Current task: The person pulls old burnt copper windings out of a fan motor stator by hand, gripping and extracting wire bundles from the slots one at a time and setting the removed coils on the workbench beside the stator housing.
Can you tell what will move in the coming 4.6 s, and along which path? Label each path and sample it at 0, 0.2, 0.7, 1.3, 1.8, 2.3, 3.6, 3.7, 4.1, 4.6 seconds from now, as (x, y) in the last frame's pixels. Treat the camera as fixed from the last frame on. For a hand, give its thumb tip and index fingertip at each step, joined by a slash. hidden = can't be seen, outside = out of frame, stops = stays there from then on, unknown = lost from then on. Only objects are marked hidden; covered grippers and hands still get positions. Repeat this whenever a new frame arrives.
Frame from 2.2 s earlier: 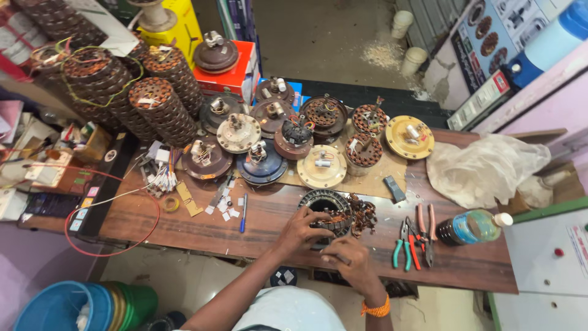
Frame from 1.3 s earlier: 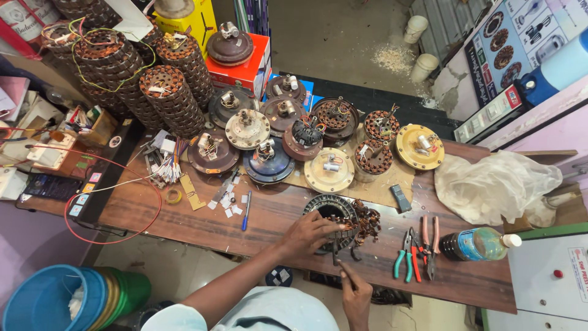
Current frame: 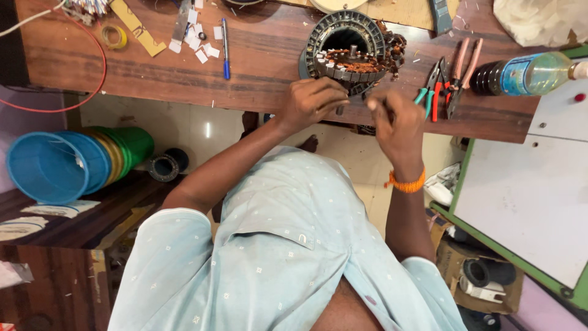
fan stator with copper windings and shaft: (350, 69) (347, 66) (355, 61) (361, 70) (366, 62) (362, 59) (377, 53) (373, 59) (369, 61) (367, 59)
left hand: (346, 103)/(344, 98) (341, 92)/(338, 89) (352, 79)/(350, 83) (360, 89)/(379, 47) (358, 84)/(383, 37) (347, 92)/(358, 86) (373, 76)/(388, 29) (368, 73)/(391, 27) (360, 77)/(370, 53) (356, 84)/(356, 79)
right hand: (372, 98)/(375, 101) (364, 61)/(369, 62) (379, 39)/(383, 36) (386, 71)/(392, 71) (370, 83)/(376, 83) (356, 93)/(360, 95) (400, 36)/(403, 36) (399, 52)/(401, 52) (373, 81)/(378, 77) (372, 105)/(374, 100)

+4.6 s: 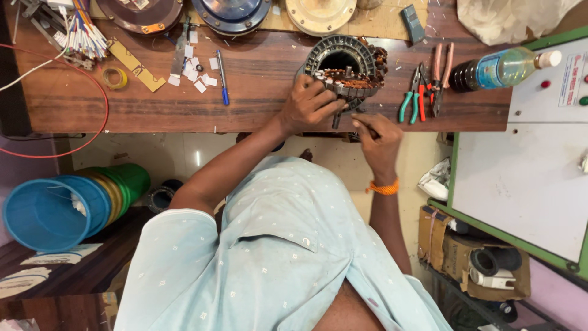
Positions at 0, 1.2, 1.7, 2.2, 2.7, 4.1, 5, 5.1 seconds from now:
left hand: (340, 105)/(339, 101) (342, 100)/(356, 64) (336, 99)/(358, 90) (330, 110)/(337, 95) (342, 93)/(332, 96) (344, 111)/(350, 106) (352, 94)/(347, 96) (349, 94)/(344, 94)
right hand: (356, 122)/(357, 117) (373, 86)/(375, 85) (345, 108)/(351, 110) (350, 122)/(356, 121) (351, 65)/(357, 64) (347, 120)/(351, 119) (359, 64)/(361, 62) (360, 62)/(363, 60)

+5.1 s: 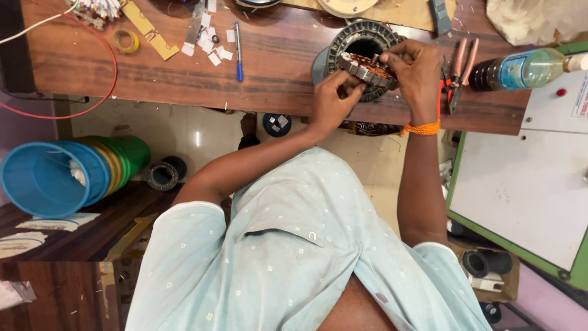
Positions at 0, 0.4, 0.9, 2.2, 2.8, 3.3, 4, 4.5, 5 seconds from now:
fan stator with copper windings and shaft: (367, 71) (368, 79) (374, 84) (376, 78) (375, 76) (373, 72) (368, 73) (371, 71) (372, 80)
left hand: (366, 85)/(360, 84) (364, 90)/(388, 54) (362, 97)/(384, 87) (369, 89)/(396, 62) (359, 98)/(374, 94) (361, 91)/(357, 86) (362, 90)/(356, 95) (367, 83)/(359, 88) (366, 88)/(393, 54)
right hand: (380, 52)/(383, 50) (393, 81)/(395, 80) (364, 106)/(368, 106) (399, 80)/(401, 77) (364, 99)/(366, 103) (383, 100)/(387, 97) (377, 60)/(377, 59) (387, 52)/(390, 51) (403, 95)/(403, 92)

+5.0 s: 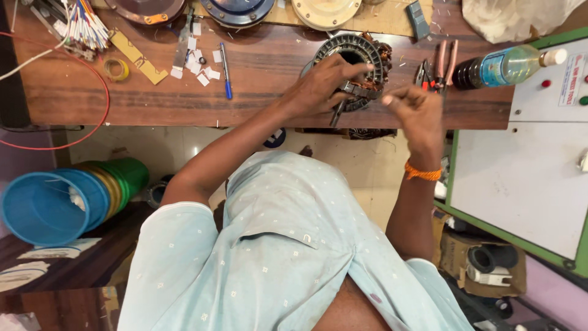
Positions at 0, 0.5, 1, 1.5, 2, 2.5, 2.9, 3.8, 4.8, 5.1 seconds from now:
fan stator with copper windings and shaft: (355, 87) (357, 89) (353, 83) (346, 79) (355, 83) (354, 91) (360, 91) (348, 78) (354, 89) (355, 86)
left hand: (351, 96)/(371, 62) (354, 95)/(365, 82) (344, 106)/(355, 102) (339, 97)/(334, 94) (351, 96)/(343, 94) (346, 101)/(364, 66) (350, 102)/(366, 80) (347, 100)/(343, 96) (350, 98)/(371, 72) (349, 101)/(366, 94)
right hand: (386, 99)/(385, 97) (353, 111)/(354, 110) (343, 111)/(347, 113) (363, 77)/(368, 74) (376, 62)/(378, 60) (367, 114)/(368, 115) (352, 115)/(356, 115) (364, 100)/(371, 97) (361, 107)/(372, 114) (354, 104)/(357, 103)

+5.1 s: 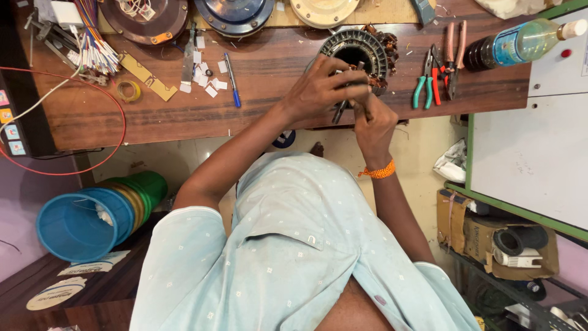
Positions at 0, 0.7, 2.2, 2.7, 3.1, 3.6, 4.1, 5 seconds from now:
left hand: (351, 97)/(367, 88) (344, 90)/(339, 88) (346, 106)/(343, 99) (340, 93)/(334, 92) (347, 98)/(361, 65) (345, 102)/(359, 95) (356, 102)/(353, 97) (352, 93)/(369, 56)
right hand: (356, 99)/(359, 98) (362, 72)/(367, 68) (355, 125)/(362, 123) (366, 64)/(369, 63) (364, 100)/(367, 97) (345, 103)/(348, 102) (370, 116)/(374, 112) (380, 84)/(384, 84)

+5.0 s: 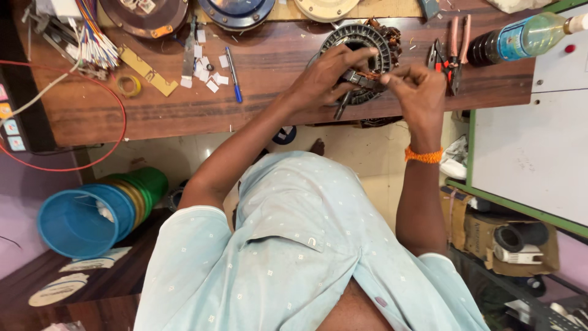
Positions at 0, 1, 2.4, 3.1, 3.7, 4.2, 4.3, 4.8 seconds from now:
fan stator with copper windings and shaft: (360, 79) (359, 81) (356, 82) (347, 76) (360, 87) (359, 76) (359, 77) (356, 72)
left hand: (355, 87)/(372, 48) (354, 103)/(352, 96) (352, 96)/(366, 90) (345, 97)/(339, 96) (357, 100)/(373, 66) (354, 89)/(363, 64) (353, 95)/(367, 78) (347, 90)/(344, 88)
right hand: (383, 77)/(387, 78) (357, 120)/(362, 116) (348, 101)/(354, 101) (362, 85)/(369, 81) (384, 75)/(387, 74) (358, 98)/(364, 97) (354, 98)/(358, 98) (358, 116)/(363, 113)

